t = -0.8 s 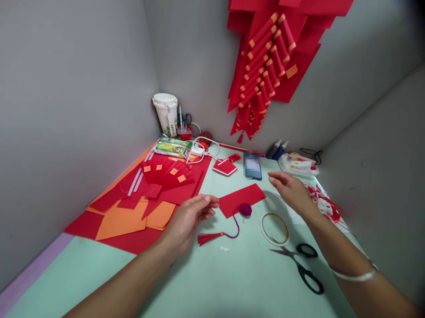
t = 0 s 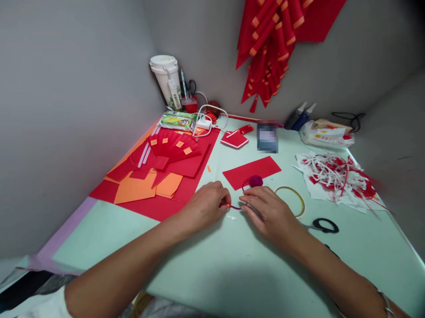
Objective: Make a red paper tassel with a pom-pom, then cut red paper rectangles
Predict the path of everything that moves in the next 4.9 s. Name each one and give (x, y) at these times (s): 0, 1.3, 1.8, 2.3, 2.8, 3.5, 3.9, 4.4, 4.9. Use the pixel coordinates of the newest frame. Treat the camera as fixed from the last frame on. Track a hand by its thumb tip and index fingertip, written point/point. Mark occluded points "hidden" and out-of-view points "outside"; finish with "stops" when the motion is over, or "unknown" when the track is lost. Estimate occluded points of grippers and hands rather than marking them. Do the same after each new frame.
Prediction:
red paper tassel with magenta yarn pom-pom: (242, 200) (245, 195) (246, 196) (242, 191) (239, 190) (241, 191) (241, 191) (241, 191) (242, 196)
left hand: (228, 207)/(231, 208) (244, 205)/(242, 208) (241, 202)/(237, 206) (234, 189)/(231, 196) (234, 188)/(232, 198) (238, 194)/(236, 197) (235, 194)/(235, 195) (236, 196)/(236, 198) (243, 204)/(241, 205)
right hand: (246, 206)/(238, 201) (249, 210)/(244, 205) (251, 211)/(247, 206) (239, 221)/(235, 229) (246, 210)/(245, 214) (246, 200)/(247, 204) (242, 209)/(240, 208) (240, 220)/(235, 221) (248, 208)/(242, 202)

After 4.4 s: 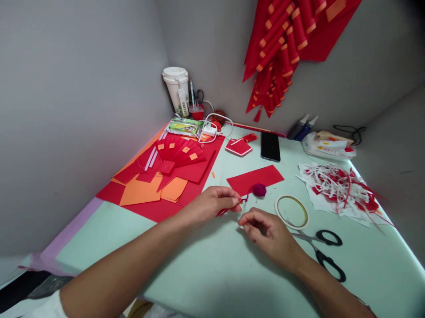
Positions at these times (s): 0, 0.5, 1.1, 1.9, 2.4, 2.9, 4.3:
red paper tassel with magenta yarn pom-pom: (247, 198) (248, 202) (249, 202) (249, 202) (249, 202) (248, 199) (243, 221)
thin white tape roll: (292, 211) (292, 211) (292, 211) (292, 211) (292, 211) hidden (257, 201)
left hand: (243, 202)/(242, 204) (249, 211)/(246, 211) (249, 211)/(248, 215) (246, 209)/(247, 214) (247, 210)/(247, 212) (246, 205)/(243, 207) (250, 208)/(245, 209)
right hand: (245, 227)/(240, 227) (253, 215)/(248, 208) (255, 215)/(249, 212) (256, 215)/(252, 210) (256, 214)/(253, 207) (268, 206)/(263, 203) (256, 223)/(255, 222)

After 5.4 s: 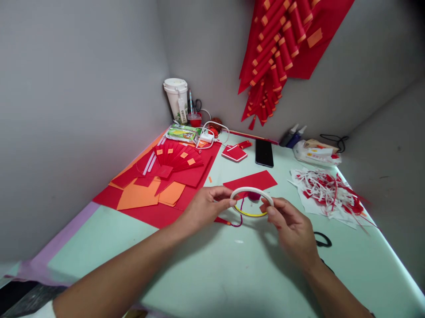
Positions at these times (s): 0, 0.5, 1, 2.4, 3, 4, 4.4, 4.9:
thin white tape roll: (252, 201) (253, 201) (248, 195) (251, 206) (255, 205) (261, 212) (263, 215) (249, 210)
left hand: (237, 202)/(238, 202) (240, 203)/(238, 198) (235, 196)/(232, 199) (258, 232)/(252, 223) (248, 210)/(244, 210) (249, 212)/(243, 213) stops
right hand: (266, 208)/(261, 203) (271, 204)/(264, 202) (266, 215)/(270, 201) (255, 231)/(251, 223) (256, 228)/(253, 224) (258, 226)/(257, 227) (259, 227)/(259, 230) (255, 227)/(253, 226)

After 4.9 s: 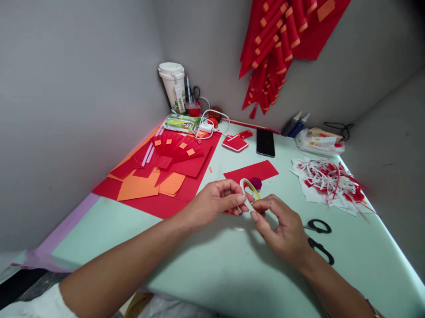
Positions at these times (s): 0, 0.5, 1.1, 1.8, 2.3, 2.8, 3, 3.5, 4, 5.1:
thin white tape roll: (250, 198) (237, 190) (233, 199) (231, 201) (228, 210) (224, 213) (224, 213) (223, 210) (223, 204) (237, 211)
large black-handled scissors: (317, 237) (307, 232) (310, 235) (287, 222) (280, 230) (276, 232) (276, 231) (286, 215) (294, 208) (299, 207)
left hand: (249, 198)/(242, 201) (239, 184)/(234, 188) (239, 190)/(234, 193) (238, 190)/(233, 194) (240, 192)/(232, 198) (241, 193)/(235, 201) (240, 190)/(235, 201) (240, 193)/(233, 197) (230, 183)/(228, 187) (235, 195)/(237, 197)
right hand: (256, 214)/(254, 214) (313, 241)/(304, 223) (319, 245)/(307, 226) (290, 231)/(271, 210) (284, 238)/(262, 221) (278, 245)/(260, 227) (278, 244)/(261, 226) (288, 222)/(274, 209) (295, 212)/(291, 202) (247, 203)/(241, 204)

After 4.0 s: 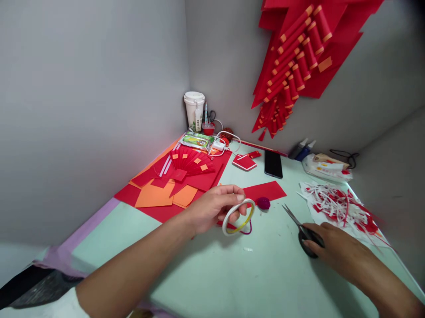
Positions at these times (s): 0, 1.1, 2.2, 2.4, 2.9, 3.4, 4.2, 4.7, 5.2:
red paper tassel with magenta yarn pom-pom: (250, 225) (250, 225) (250, 225) (250, 219) (246, 215) stops
thin white tape roll: (238, 217) (249, 230) (237, 178) (233, 174) (237, 179) (246, 194) (247, 128) (218, 120) (214, 124)
left hand: (246, 198)/(243, 202) (248, 211)/(249, 214) (233, 180)/(230, 187) (229, 178)/(226, 185) (231, 181)/(230, 188) (236, 195)/(235, 200) (232, 196)/(228, 206) (230, 204)/(220, 212) (231, 206)/(222, 210)
right hand: (306, 236)/(301, 225) (259, 220)/(252, 221) (266, 203)/(262, 190) (259, 206)/(254, 194) (257, 202)/(257, 189) (256, 196)/(252, 201) (256, 134)/(255, 138) (224, 122)/(225, 120) (219, 125)/(221, 123)

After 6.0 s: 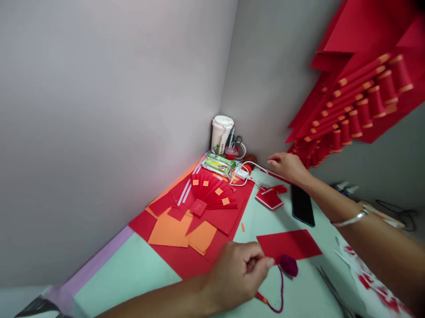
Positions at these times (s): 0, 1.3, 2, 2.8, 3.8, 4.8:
red paper tassel with magenta yarn pom-pom: (282, 287) (279, 280) (268, 261) (274, 253) (273, 254) (268, 253)
left hand: (271, 261)/(258, 276) (279, 260)/(278, 250) (274, 254)/(268, 242) (275, 251)/(269, 244) (280, 260)/(272, 241) (281, 264)/(269, 241)
right hand: (270, 162)/(268, 163) (290, 273)/(282, 260) (277, 263)/(276, 233) (276, 259)/(277, 239) (280, 258)/(279, 241) (283, 247)/(272, 251)

